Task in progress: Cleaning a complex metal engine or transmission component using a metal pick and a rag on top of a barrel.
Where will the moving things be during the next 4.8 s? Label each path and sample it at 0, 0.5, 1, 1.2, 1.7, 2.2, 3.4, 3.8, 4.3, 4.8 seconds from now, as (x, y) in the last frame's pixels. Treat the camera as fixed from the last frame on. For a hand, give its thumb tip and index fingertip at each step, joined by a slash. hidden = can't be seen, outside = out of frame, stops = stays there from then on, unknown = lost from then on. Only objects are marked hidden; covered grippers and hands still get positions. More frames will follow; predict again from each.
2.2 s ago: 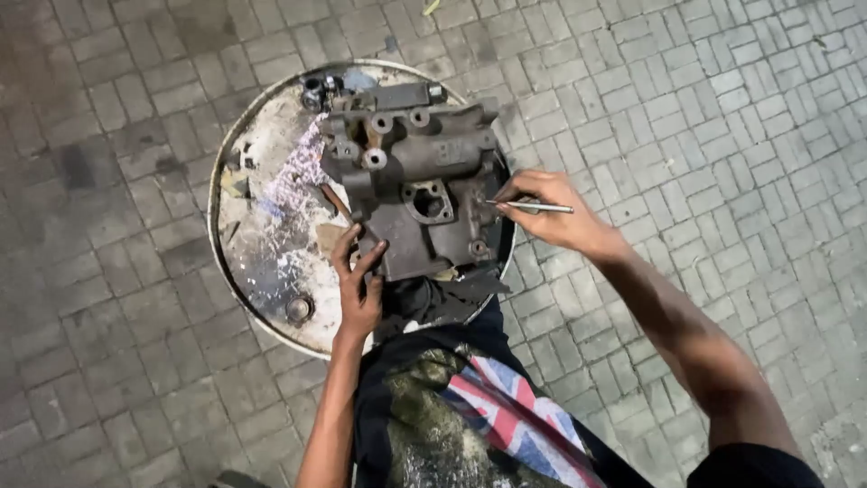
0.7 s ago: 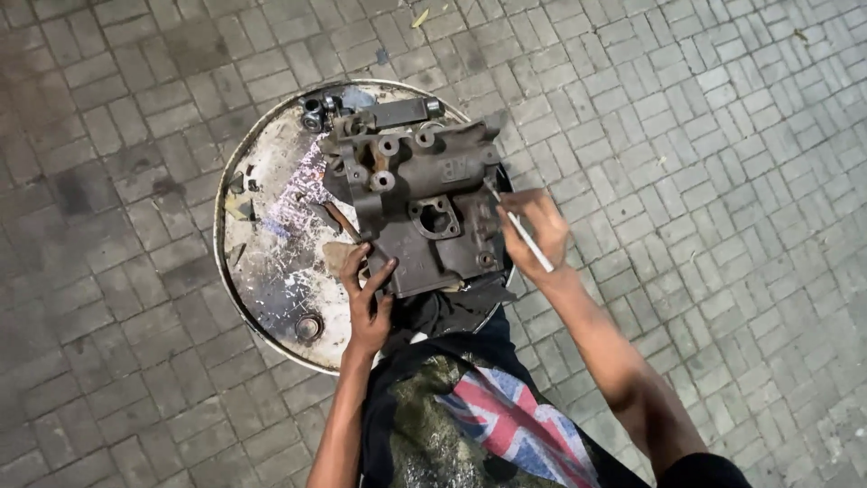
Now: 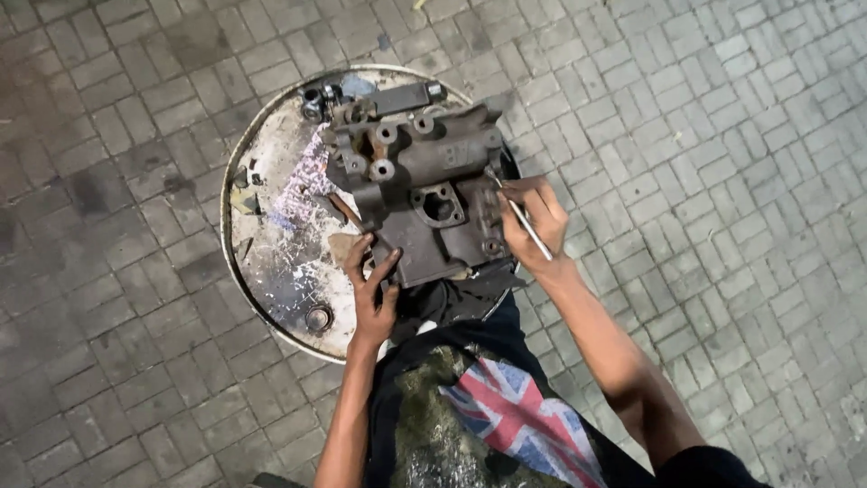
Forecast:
thin metal pick: (523, 220) (513, 224) (538, 214) (541, 222) (526, 217) (536, 218) (520, 219) (556, 220) (528, 220) (524, 217)
right hand: (502, 192)/(503, 197) (489, 197)/(491, 204) (511, 172)/(509, 182) (516, 187)/(519, 199) (499, 183)/(498, 190) (508, 183)/(512, 190) (491, 194)/(494, 207) (531, 183)/(530, 187) (507, 189)/(503, 187) (505, 195)/(500, 194)

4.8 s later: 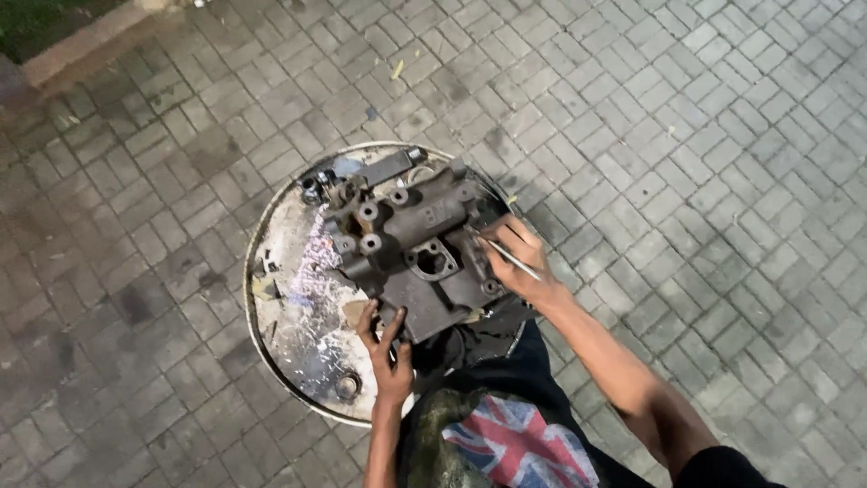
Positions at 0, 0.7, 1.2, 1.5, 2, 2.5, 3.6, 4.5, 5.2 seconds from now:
thin metal pick: (508, 255) (509, 258) (514, 260) (508, 255) (525, 236) (511, 261) (528, 256) (517, 243) (511, 246)
right hand: (485, 239)/(482, 239) (478, 232)/(480, 243) (479, 232)/(478, 240) (477, 233)/(479, 239) (484, 208)/(488, 217) (482, 237)/(483, 242) (491, 226)/(493, 234) (487, 233)/(490, 240) (488, 232)/(494, 242)

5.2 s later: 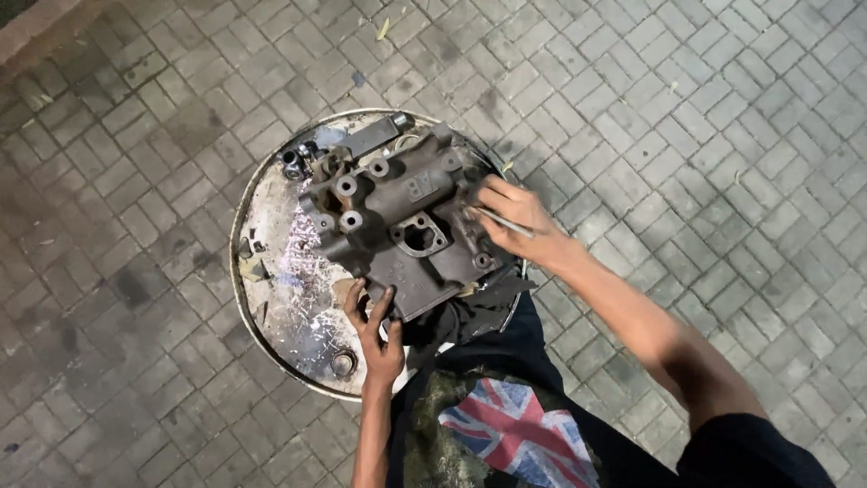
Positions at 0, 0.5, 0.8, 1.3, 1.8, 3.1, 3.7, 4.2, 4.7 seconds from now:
thin metal pick: (501, 221) (506, 228) (494, 225) (507, 218) (513, 219) (503, 213) (494, 208) (484, 209) (487, 212)
right hand: (477, 207)/(483, 217) (477, 214)/(479, 218) (464, 212)/(465, 217) (475, 214)/(476, 214) (471, 209)/(478, 215) (479, 219)/(477, 212) (482, 223)/(499, 214) (465, 214)/(487, 210) (470, 218)/(494, 213)

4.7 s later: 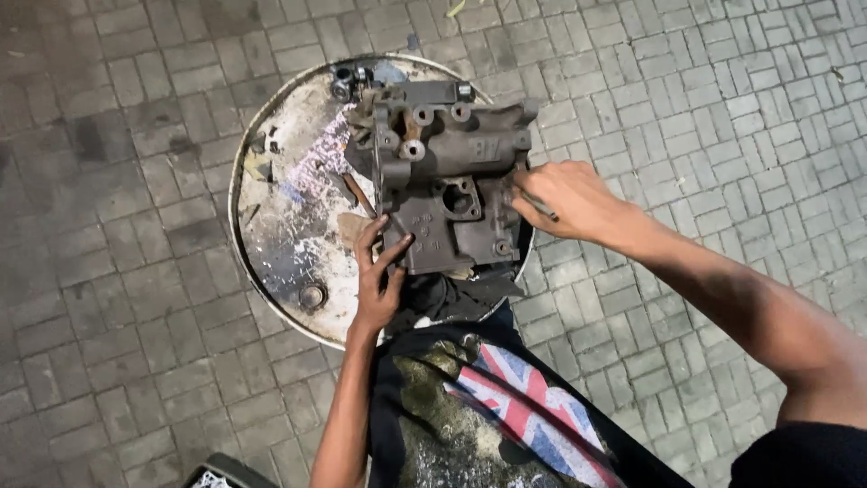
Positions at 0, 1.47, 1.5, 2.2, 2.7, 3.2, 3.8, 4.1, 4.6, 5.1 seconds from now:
thin metal pick: (535, 203) (546, 212) (543, 215) (545, 220) (528, 220) (534, 230) (536, 210) (544, 201) (546, 223) (540, 229)
right hand: (518, 201)/(540, 207) (520, 213)/(539, 221) (521, 218)/(539, 225) (524, 214)/(535, 212) (512, 207)/(523, 206) (513, 215)/(530, 225) (517, 195)/(529, 211) (517, 194)/(538, 208) (522, 214)/(537, 218) (521, 216)/(537, 222)

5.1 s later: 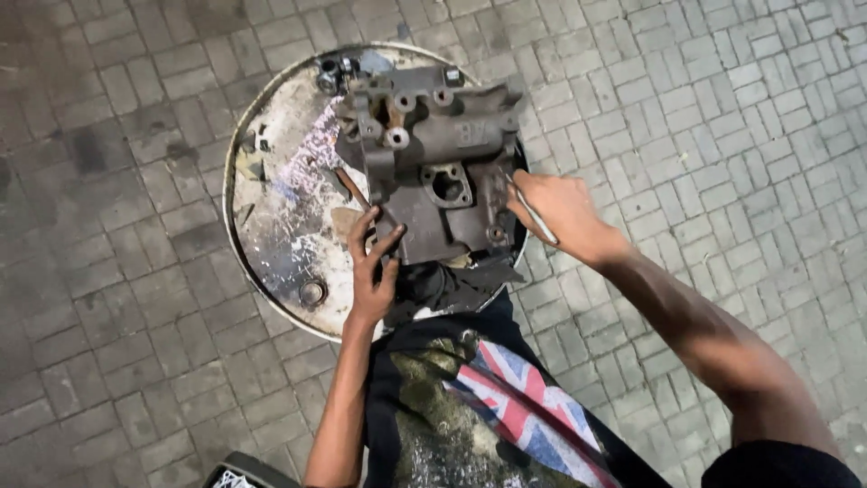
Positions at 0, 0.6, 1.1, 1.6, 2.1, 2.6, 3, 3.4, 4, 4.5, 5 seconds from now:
thin metal pick: (531, 211) (535, 211) (539, 204) (538, 190) (553, 201) (548, 177) (548, 182) (553, 176) (550, 196) (518, 202) (521, 192)
right hand: (511, 200)/(528, 204) (512, 192)/(530, 208) (506, 192)/(524, 204) (505, 180)/(521, 195) (516, 203)/(529, 214) (513, 163)/(517, 188) (513, 171)/(520, 196) (513, 187)/(520, 198) (515, 176)/(517, 202) (492, 189)/(503, 194) (489, 177)/(501, 196)

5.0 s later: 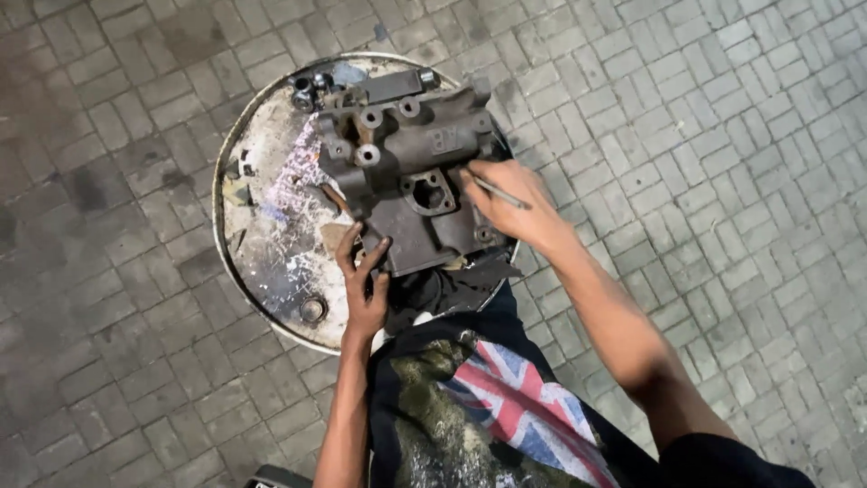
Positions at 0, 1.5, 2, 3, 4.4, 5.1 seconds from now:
thin metal pick: (500, 192) (499, 208) (474, 214) (489, 203) (513, 305) (512, 280)
left hand: (384, 273)/(387, 238) (383, 273)/(388, 238) (383, 273)/(386, 238) (385, 276)/(387, 239) (463, 295)/(463, 287) (485, 291)/(479, 289)
right hand: (466, 180)/(481, 198) (469, 198)/(483, 199) (445, 205)/(461, 214) (462, 203)/(481, 207) (469, 296)/(478, 309) (508, 261)/(491, 277)

